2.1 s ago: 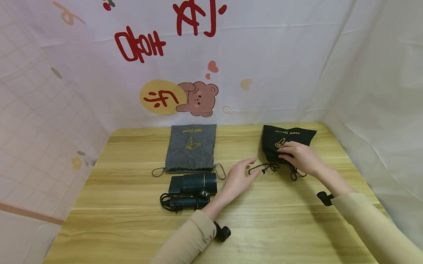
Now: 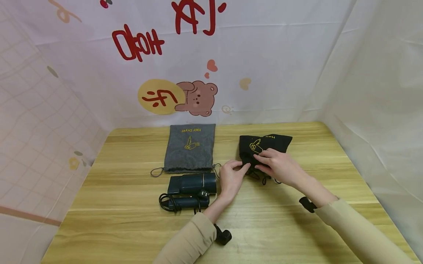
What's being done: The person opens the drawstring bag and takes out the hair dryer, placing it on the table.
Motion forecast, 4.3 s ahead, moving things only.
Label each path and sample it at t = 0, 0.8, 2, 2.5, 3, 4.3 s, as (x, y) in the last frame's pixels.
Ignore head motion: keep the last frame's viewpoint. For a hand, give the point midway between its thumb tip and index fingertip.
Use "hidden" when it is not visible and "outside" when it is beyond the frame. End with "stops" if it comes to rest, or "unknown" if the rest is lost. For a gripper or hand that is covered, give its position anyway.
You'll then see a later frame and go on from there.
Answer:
right hand: (257, 163) (255, 159) (257, 160) (264, 155) (267, 151) (271, 149)

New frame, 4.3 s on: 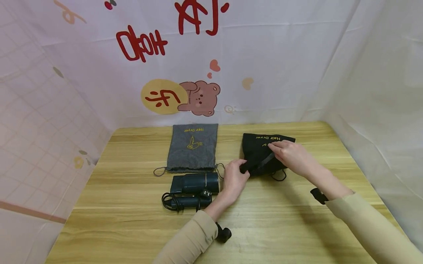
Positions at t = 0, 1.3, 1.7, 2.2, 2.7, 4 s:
left hand: (249, 166) (248, 165) (247, 170) (249, 171) (250, 172) (254, 154)
right hand: (274, 150) (277, 146) (283, 145) (289, 139) (284, 142) (277, 165)

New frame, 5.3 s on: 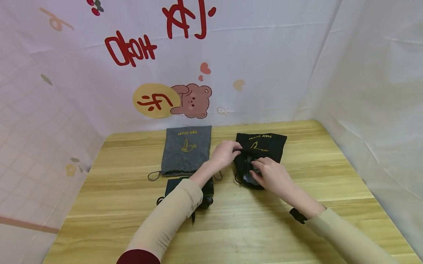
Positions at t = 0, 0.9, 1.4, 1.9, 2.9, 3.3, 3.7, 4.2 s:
black drawstring bag: (260, 154) (256, 152) (253, 148) (254, 147) (254, 150) stops
right hand: (253, 169) (248, 167) (253, 166) (254, 165) (251, 177) (252, 175) (251, 179) (250, 183)

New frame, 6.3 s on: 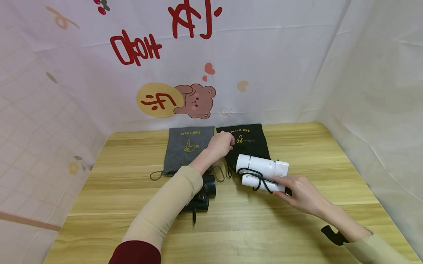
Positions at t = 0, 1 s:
white hair dryer: (261, 173) (256, 188)
right hand: (273, 188) (274, 200)

